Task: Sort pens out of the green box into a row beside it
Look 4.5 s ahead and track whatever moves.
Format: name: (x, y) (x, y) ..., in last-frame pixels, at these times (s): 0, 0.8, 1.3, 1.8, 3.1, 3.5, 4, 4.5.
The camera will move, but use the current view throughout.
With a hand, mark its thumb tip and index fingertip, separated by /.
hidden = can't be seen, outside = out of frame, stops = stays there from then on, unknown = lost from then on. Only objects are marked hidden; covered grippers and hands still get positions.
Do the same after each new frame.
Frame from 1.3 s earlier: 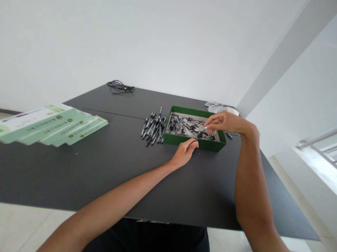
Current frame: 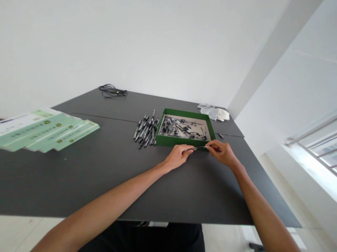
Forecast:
right hand: (208, 149)/(206, 148) (209, 149)/(207, 147) (209, 150)/(209, 152) (209, 152)/(208, 150) (209, 150)/(214, 158) (227, 138)/(224, 139) (219, 144)/(218, 138) (219, 142)/(219, 138)

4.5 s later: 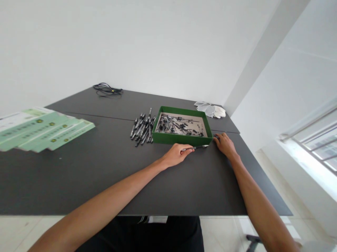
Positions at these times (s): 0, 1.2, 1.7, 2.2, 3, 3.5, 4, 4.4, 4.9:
black and clear pen: (194, 148) (193, 144) (191, 144) (191, 145) (192, 145) (193, 145) (191, 147) (191, 147) (188, 139)
small pen cap: hidden (209, 137) (201, 141) (200, 142) (202, 141) (205, 141) (200, 144) (201, 144) (195, 132)
left hand: (193, 150)/(195, 151) (191, 146)/(193, 149) (191, 147)/(192, 149) (189, 147)/(189, 152) (191, 148)/(189, 153) (191, 148)/(188, 155) (191, 150)/(187, 157) (190, 150)/(187, 157) (187, 143)/(189, 145)
right hand: (215, 138)/(215, 135) (208, 137)/(208, 136) (203, 140)/(200, 140) (200, 142)/(198, 142) (203, 138)/(201, 143) (207, 138)/(205, 145) (202, 141)/(201, 149) (202, 141)/(202, 149) (193, 148)/(190, 154)

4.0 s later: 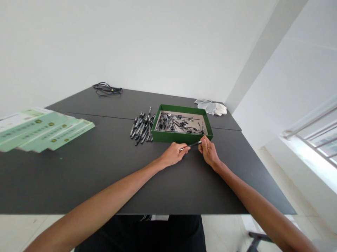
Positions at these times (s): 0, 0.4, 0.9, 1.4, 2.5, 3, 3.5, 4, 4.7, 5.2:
black and clear pen: (191, 146) (191, 146) (188, 137) (156, 110) (146, 123) hidden hidden hidden hidden hidden
small pen cap: (200, 142) (200, 142) (194, 130) (157, 99) hidden hidden hidden hidden hidden hidden
left hand: (190, 148)/(187, 155) (190, 149)/(187, 155) (187, 142)/(189, 144) (156, 119)/(158, 125) (143, 121)/(148, 121) (161, 141)/(169, 155) unknown
right hand: (203, 139)/(202, 147) (203, 139)/(202, 147) (193, 147)/(190, 152) (192, 148)/(190, 155) (191, 150)/(190, 156) (191, 148)/(191, 154) (192, 148)/(191, 154) (192, 147)/(191, 154) (183, 129)/(181, 131) (167, 130)/(173, 128)

